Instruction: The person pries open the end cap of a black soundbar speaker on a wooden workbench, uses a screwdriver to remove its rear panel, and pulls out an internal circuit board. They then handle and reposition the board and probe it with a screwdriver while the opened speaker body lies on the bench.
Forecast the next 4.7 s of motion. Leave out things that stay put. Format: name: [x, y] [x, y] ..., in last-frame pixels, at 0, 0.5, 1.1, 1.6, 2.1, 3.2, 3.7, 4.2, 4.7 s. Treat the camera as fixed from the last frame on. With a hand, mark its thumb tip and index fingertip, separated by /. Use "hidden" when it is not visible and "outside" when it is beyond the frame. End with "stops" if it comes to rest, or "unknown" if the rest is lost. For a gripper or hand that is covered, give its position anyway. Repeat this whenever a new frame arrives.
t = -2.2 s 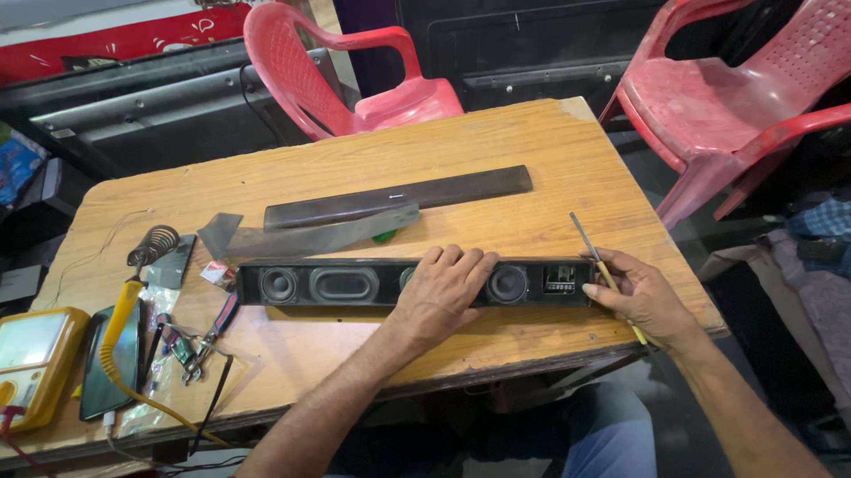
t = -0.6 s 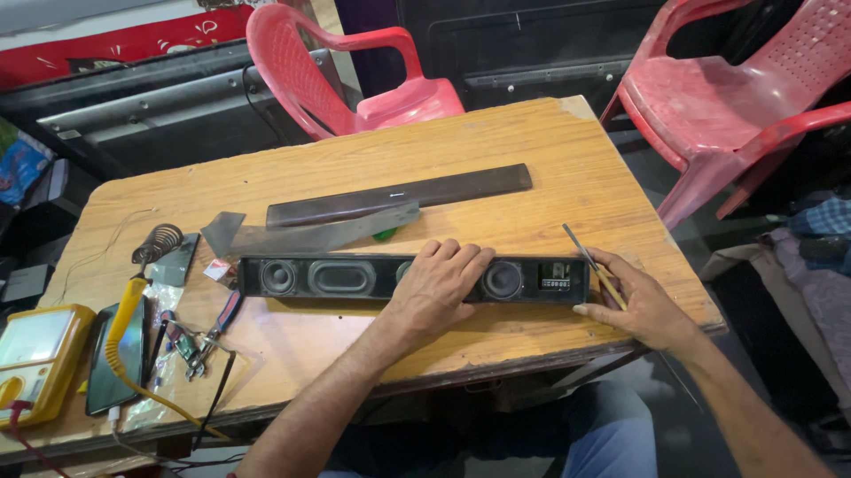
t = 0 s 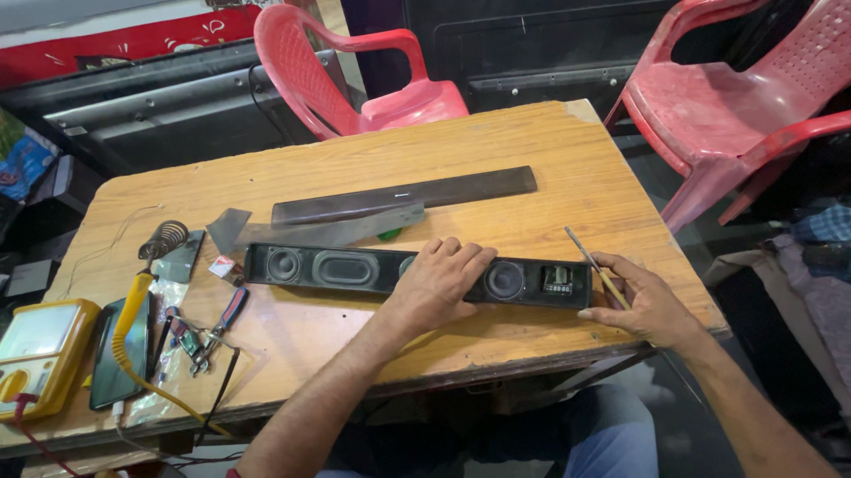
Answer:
long yellow screwdriver: [622, 303] [625, 301] [619, 304] [669, 272] [703, 164] [674, 204] [667, 189] [632, 156] [646, 158]
black end cap with green circuit board: [586, 284] [585, 268] [580, 263] [580, 265] [582, 272] [582, 274] [581, 269] [580, 261] [580, 261]
left hand: [484, 310]/[489, 250] [490, 302]/[488, 241] [491, 302]/[482, 246] [497, 307]/[482, 242] [515, 311]/[510, 250] [514, 307]/[512, 245] [516, 301]/[510, 242] [522, 297]/[505, 246] [527, 304]/[513, 240]
right hand: [587, 319]/[585, 262] [584, 292]/[573, 257] [589, 277]/[576, 275] [653, 213]/[634, 215] [762, 111]/[730, 125] [698, 177]/[687, 181] [689, 159]/[679, 165] [652, 119]/[635, 134] [664, 121]/[664, 134]

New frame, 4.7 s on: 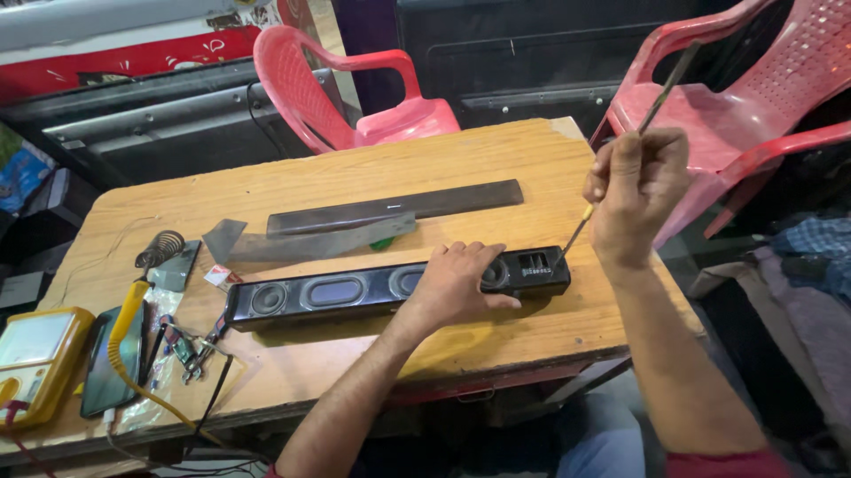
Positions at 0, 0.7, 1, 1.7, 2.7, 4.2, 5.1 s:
long yellow screwdriver: [616, 170] [614, 162] [617, 179] [597, 203] [599, 168] [508, 217] [514, 227]
left hand: [512, 310]/[499, 248] [548, 271]/[553, 259] [561, 272]/[560, 257] [563, 271]/[563, 259] [559, 272]/[557, 260] [447, 223]/[447, 224] [501, 317]/[486, 254]
right hand: [630, 136]/[631, 148] [634, 148]/[612, 158] [613, 154]/[610, 174] [603, 160]/[590, 187] [618, 150]/[595, 157] [490, 221]/[493, 218] [562, 300]/[548, 245]

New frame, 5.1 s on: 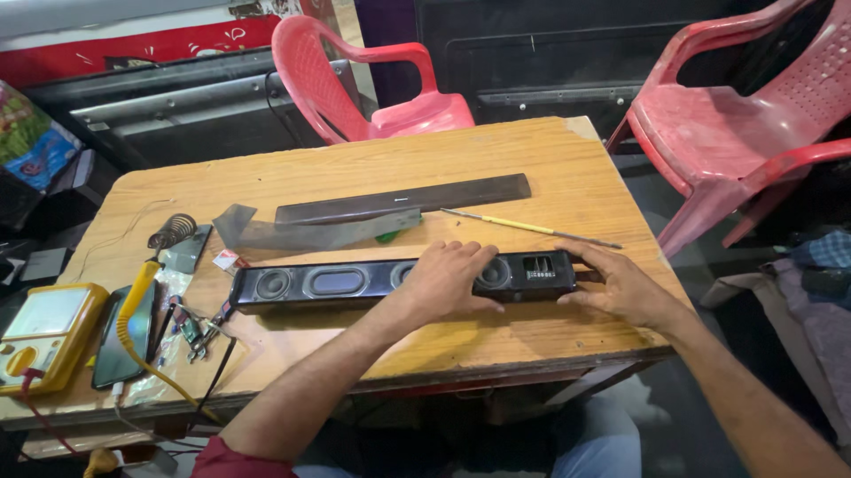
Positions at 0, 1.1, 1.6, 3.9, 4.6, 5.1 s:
black soundbar body: [404, 281] [359, 282] [343, 280] [353, 261] [349, 251] [346, 254]
black end cap with green circuit board: [569, 271] [535, 328] [525, 331] [521, 304] [532, 297] [523, 284]
left hand: [501, 315]/[490, 250] [428, 341]/[446, 278] [411, 341]/[430, 276] outside [471, 319]/[481, 263] [470, 321]/[475, 267]
right hand: [564, 301]/[554, 245] [539, 358]/[540, 300] [535, 362]/[521, 307] [510, 330]/[521, 289] [539, 308]/[537, 277] [536, 291]/[527, 261]

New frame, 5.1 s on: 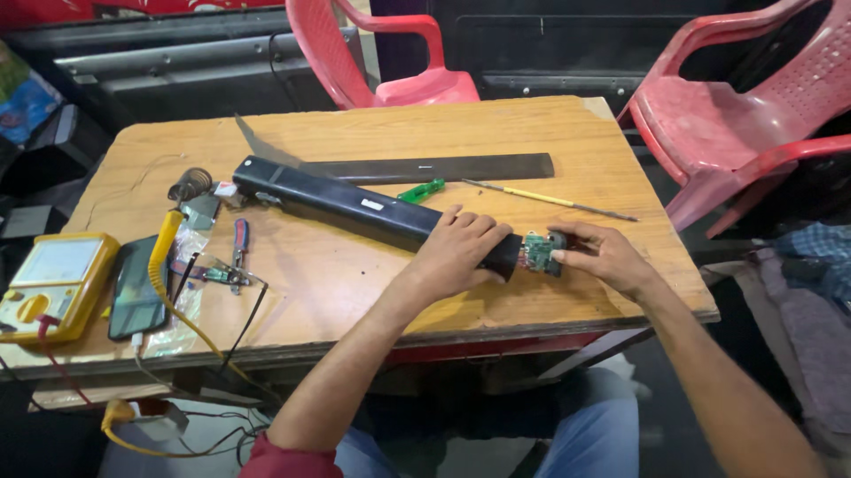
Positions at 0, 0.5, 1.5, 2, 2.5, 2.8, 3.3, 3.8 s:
thin black eyeglasses: [250, 300] [250, 300] [250, 300] [250, 300] [250, 300] [221, 281] [253, 265] [393, 335]
left hand: [498, 283]/[507, 231] [492, 275]/[522, 242] [486, 278]/[530, 266] [485, 279]/[526, 265] [444, 288]/[465, 259] [268, 304]/[256, 277] [285, 291]/[282, 288] [406, 383]/[417, 355]
right hand: [560, 258]/[550, 231] [557, 246]/[538, 225] [566, 246]/[544, 225] [564, 250]/[547, 223] [561, 262]/[553, 222] [554, 277]/[557, 231] [533, 275]/[544, 252] [436, 367]/[424, 338]

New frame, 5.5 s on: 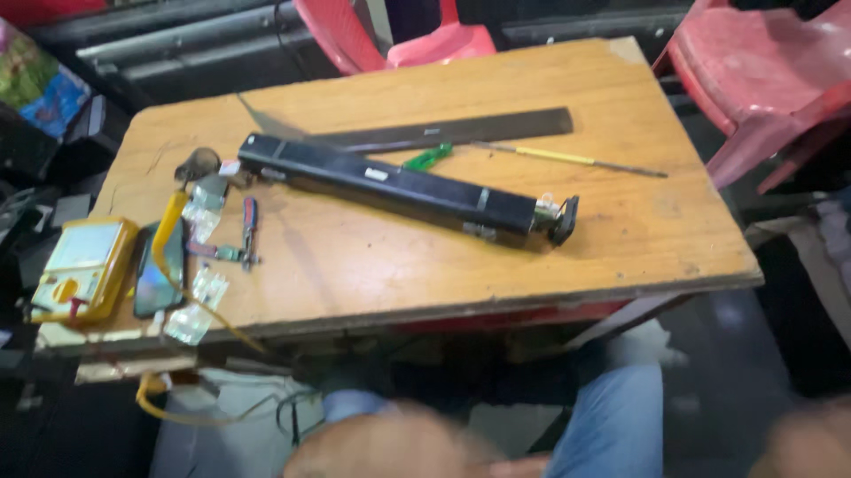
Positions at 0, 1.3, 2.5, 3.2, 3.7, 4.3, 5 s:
black soundbar body: [384, 183] [379, 166] stops
black end cap with green circuit board: [557, 219] [562, 199] [571, 199] [573, 196] [572, 197] [569, 198] [558, 205]
right hand: [739, 399]/[809, 338] [580, 200]/[564, 173] [590, 195]/[572, 173] [592, 186]/[571, 173] [593, 190]/[572, 174] [590, 196]/[573, 172] [571, 234]/[563, 179]

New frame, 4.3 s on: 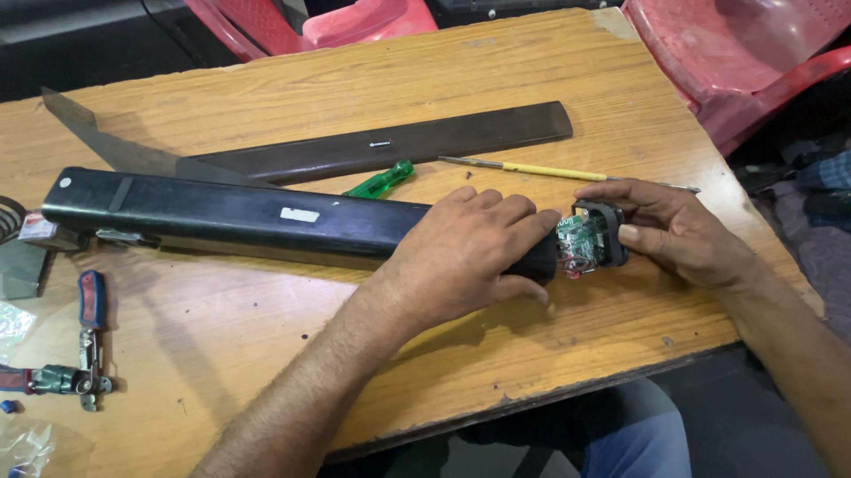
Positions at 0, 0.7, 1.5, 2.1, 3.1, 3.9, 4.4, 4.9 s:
black end cap with green circuit board: [590, 238] [580, 252] [586, 271] [597, 267] [586, 268] [573, 260] stops
left hand: [540, 305]/[550, 216] [528, 298]/[542, 215] [521, 308]/[545, 227] [520, 306]/[544, 225] [520, 294]/[555, 219] [517, 296]/[541, 233] stops
right hand: [621, 235]/[587, 197] [598, 291]/[583, 214] [593, 314]/[614, 259] [603, 310]/[621, 234] [558, 312]/[701, 205] [555, 328]/[646, 257] [555, 322]/[623, 269] [557, 323]/[632, 254]

